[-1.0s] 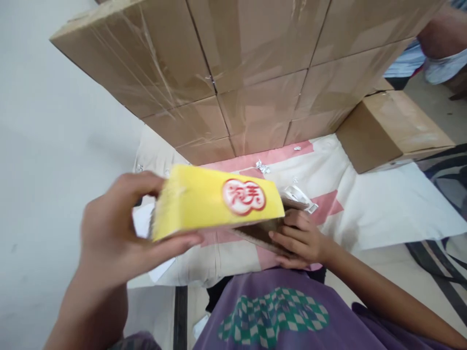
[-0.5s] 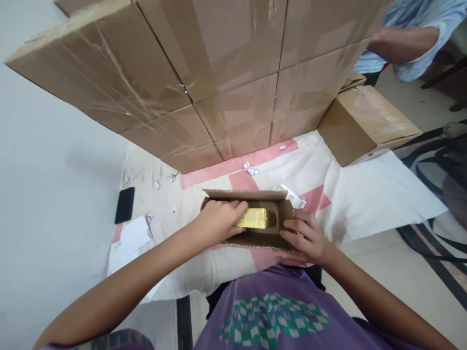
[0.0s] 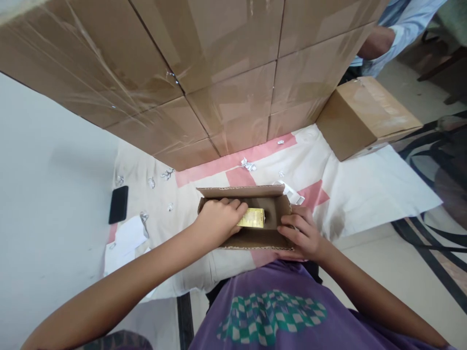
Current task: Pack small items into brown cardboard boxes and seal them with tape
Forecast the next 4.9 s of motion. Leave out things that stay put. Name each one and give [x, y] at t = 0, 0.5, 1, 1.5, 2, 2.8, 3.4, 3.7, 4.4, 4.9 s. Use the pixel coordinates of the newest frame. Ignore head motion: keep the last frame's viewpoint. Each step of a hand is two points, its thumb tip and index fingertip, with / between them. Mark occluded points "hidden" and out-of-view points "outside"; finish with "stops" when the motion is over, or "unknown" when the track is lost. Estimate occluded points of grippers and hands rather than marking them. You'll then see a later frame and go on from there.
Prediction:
yellow snack packet: [247, 218] [250, 215] [252, 217] [221, 202] stops
small brown cardboard box: [246, 220] [247, 216] [248, 216] [242, 209] [241, 214] [223, 203] [219, 206] stops
left hand: [237, 227]/[237, 214] [240, 224]/[239, 212] [250, 229]/[243, 209] [209, 230]/[212, 207] [212, 225]/[217, 209] [212, 227]/[205, 208] [303, 210]/[281, 182] [298, 212]/[282, 183] [302, 214]/[282, 184] [298, 225]/[287, 200]
right hand: [274, 251]/[277, 234] [277, 248]/[277, 230] [276, 250]/[276, 226] [272, 233]/[270, 208] [277, 223]/[272, 210] [296, 187]/[295, 198] [306, 199]/[313, 209] [327, 211]/[327, 224] [309, 204]/[310, 215] [309, 213]/[310, 221]

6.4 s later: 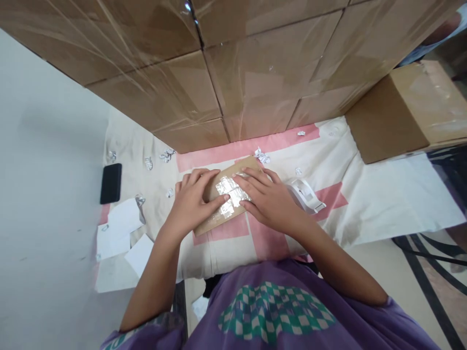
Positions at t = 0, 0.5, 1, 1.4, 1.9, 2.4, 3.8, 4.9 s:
small white dispenser hub: hidden hidden hidden hidden hidden hidden [298, 185] [280, 226]
left hand: [227, 194]/[218, 171] [216, 183]/[218, 174] [217, 184]/[217, 174] [217, 184]/[217, 175] [217, 184]/[216, 175] [217, 185]/[217, 176] [299, 190]/[297, 178] [280, 235]/[281, 214]
right hand: [240, 200]/[231, 179] [307, 196]/[309, 182] [305, 192]/[302, 184] [306, 194]/[306, 189] [298, 200]/[307, 199] [297, 196]/[300, 196] [299, 200]/[309, 191] [281, 232]/[277, 225]

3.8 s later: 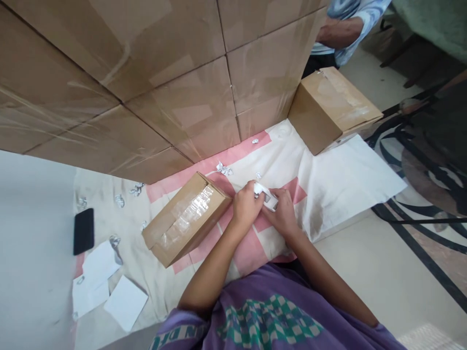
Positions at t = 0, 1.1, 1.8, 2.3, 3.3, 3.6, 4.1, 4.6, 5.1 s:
small white dispenser hub: [258, 189] [241, 234] [234, 241] [236, 240] [226, 236] [232, 238] [235, 237] [234, 238] [223, 237]
clear tape roll with red-dotted tab: hidden hidden hidden hidden hidden hidden hidden [280, 134] [235, 220]
empty tape core ring: hidden [237, 244] [229, 251] [231, 251] [255, 231] [298, 151] [290, 147] hidden hidden
left hand: [260, 194]/[257, 182] [242, 242]/[240, 222] [227, 248]/[232, 235] [231, 249]/[231, 233] [221, 237]/[227, 237] [230, 242]/[233, 237] [234, 241]/[237, 237] [232, 241]/[234, 236] [222, 246]/[216, 236]
right hand: [262, 202]/[268, 192] [242, 239]/[238, 233] [237, 245]/[235, 242] [241, 245]/[234, 235] [261, 227]/[253, 223] [299, 157]/[298, 148] [290, 153]/[291, 148] [275, 143]/[281, 130] [242, 229]/[231, 218]

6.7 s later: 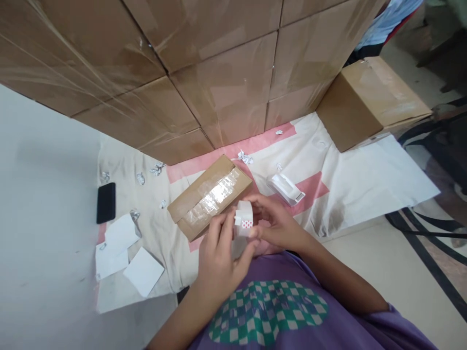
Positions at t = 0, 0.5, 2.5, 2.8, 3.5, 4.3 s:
small white dispenser hub: [238, 218] [235, 236] [245, 283] [250, 281] hidden hidden
clear tape roll with red-dotted tab: [244, 219] [241, 241] [242, 299] [247, 297] [239, 305] [234, 308]
left hand: [251, 238]/[237, 207] [245, 251]/[237, 226] [259, 328]/[243, 269] [249, 317]/[245, 261] [242, 315]/[244, 261] [232, 317]/[242, 258]
right hand: [246, 235]/[239, 208] [233, 265]/[239, 219] [263, 341]/[241, 274] outside/[237, 272] outside/[234, 284] outside/[230, 282]

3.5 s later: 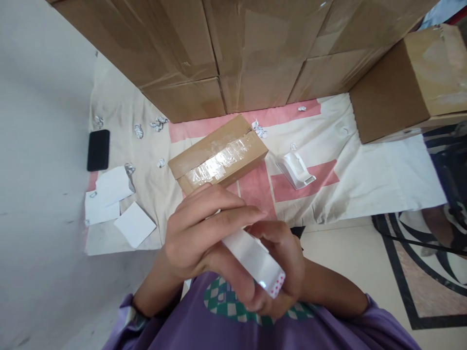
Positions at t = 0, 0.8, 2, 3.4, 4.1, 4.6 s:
clear tape roll with red-dotted tab: [254, 261] [249, 262] [256, 272] [263, 247] [257, 223] [267, 238]
left hand: [264, 270]/[266, 217] [252, 269]/[264, 213] [244, 271]/[262, 217] [264, 268]/[236, 266] [264, 252]/[249, 228] [269, 267]/[259, 249]
right hand: [237, 320]/[246, 241] [222, 341]/[244, 237] [247, 280]/[258, 256] [265, 272]/[250, 247] [258, 257]/[258, 220] unknown

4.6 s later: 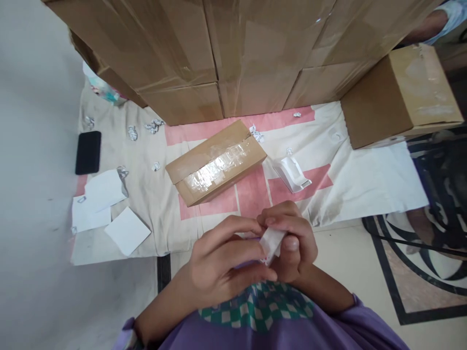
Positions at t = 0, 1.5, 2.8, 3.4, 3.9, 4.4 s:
clear tape roll with red-dotted tab: [271, 244] [275, 239] [266, 244] [252, 253] [241, 250] [234, 237]
left hand: [274, 274]/[264, 256] [277, 263]/[269, 252] [262, 261]/[261, 251] [254, 272]/[244, 265] [236, 264]/[237, 255] [220, 253]/[225, 250]

